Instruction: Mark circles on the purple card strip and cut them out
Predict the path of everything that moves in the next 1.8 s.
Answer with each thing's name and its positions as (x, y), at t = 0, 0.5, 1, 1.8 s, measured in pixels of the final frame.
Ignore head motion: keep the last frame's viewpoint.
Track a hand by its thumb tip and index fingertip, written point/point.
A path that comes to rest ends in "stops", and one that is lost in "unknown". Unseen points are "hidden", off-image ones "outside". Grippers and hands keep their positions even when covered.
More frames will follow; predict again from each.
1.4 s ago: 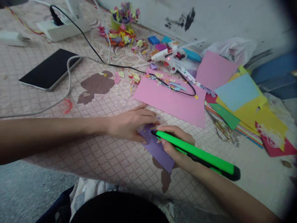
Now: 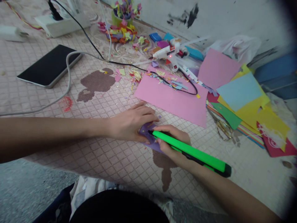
right hand: (158, 139)/(154, 131) (159, 139)/(155, 131) (158, 139)/(155, 131) (164, 135)/(160, 125)

